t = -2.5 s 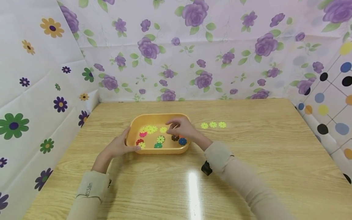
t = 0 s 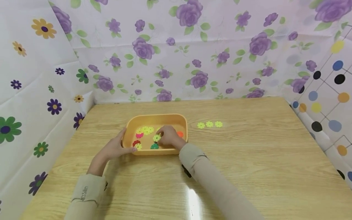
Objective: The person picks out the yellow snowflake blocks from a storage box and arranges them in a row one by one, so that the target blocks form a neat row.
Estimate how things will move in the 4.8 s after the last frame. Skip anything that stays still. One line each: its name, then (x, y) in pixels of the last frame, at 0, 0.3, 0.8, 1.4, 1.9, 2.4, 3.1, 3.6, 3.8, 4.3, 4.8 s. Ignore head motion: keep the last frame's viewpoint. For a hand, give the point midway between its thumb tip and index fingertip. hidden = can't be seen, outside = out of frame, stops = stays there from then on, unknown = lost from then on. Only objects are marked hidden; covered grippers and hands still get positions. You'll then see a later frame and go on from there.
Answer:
yellow snowflake block: (157, 138) (157, 135) (158, 134) (161, 133) (168, 131) (179, 128) (196, 126) (208, 123) (214, 122) (224, 121) (228, 123)
right hand: (155, 138) (156, 136) (157, 135) (159, 133) (166, 131) (176, 129) (193, 126) (205, 123) (210, 122) (220, 121) (225, 122)

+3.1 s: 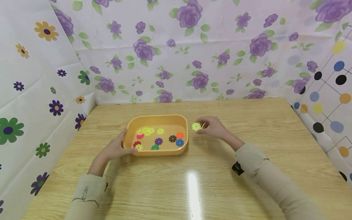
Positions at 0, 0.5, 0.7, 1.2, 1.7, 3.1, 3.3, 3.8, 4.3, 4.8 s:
yellow snowflake block: (196, 126) (209, 124) (214, 123) (224, 122) (229, 123) hidden hidden (228, 125) stops
right hand: (193, 127) (206, 124) (210, 123) (221, 122) (225, 123) (211, 120) (205, 120) (191, 122) (177, 124) (167, 126)

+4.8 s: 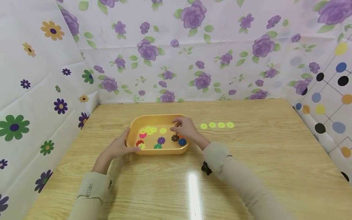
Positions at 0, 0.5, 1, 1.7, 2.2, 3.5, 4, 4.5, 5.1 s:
yellow snowflake block: (163, 130) (163, 130) (163, 130) (163, 130) (163, 131) (164, 127) (166, 125) (173, 123) (183, 122)
right hand: (169, 125) (164, 126) (161, 128) (161, 128) (162, 130) (161, 127) (163, 125) (170, 122) (180, 121)

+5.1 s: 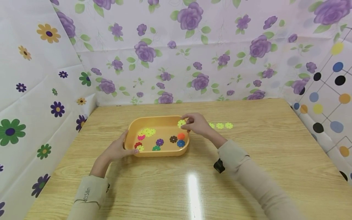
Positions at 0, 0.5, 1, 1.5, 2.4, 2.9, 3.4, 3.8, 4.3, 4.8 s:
yellow snowflake block: (181, 123) (193, 123) (206, 121) (219, 118) (237, 117) (239, 123) stops
right hand: (178, 123) (190, 122) (202, 121) (215, 117) (232, 115) (234, 122) (235, 121) (227, 116) (212, 116) (196, 117)

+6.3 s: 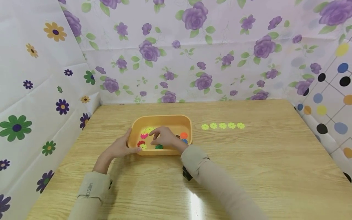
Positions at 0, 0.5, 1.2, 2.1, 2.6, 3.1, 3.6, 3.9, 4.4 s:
yellow snowflake block: (143, 147) (143, 147) (143, 147) (144, 145) (144, 142) (146, 140) (148, 134) (151, 132) (157, 130)
right hand: (149, 138) (141, 143) (143, 144) (144, 144) (142, 141) (144, 139) (146, 133) (148, 131) (155, 129)

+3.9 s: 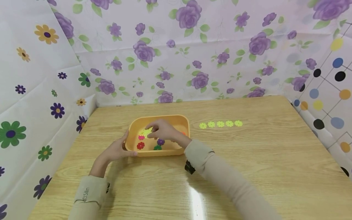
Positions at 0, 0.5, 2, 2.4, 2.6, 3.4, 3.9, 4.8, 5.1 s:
yellow snowflake block: (147, 133) (154, 131) (185, 126) (193, 125) (199, 124) (227, 116) (239, 112) (247, 121) (247, 123)
right hand: (145, 132) (152, 130) (181, 125) (190, 124) (196, 122) (223, 114) (235, 110) (242, 120) (243, 122)

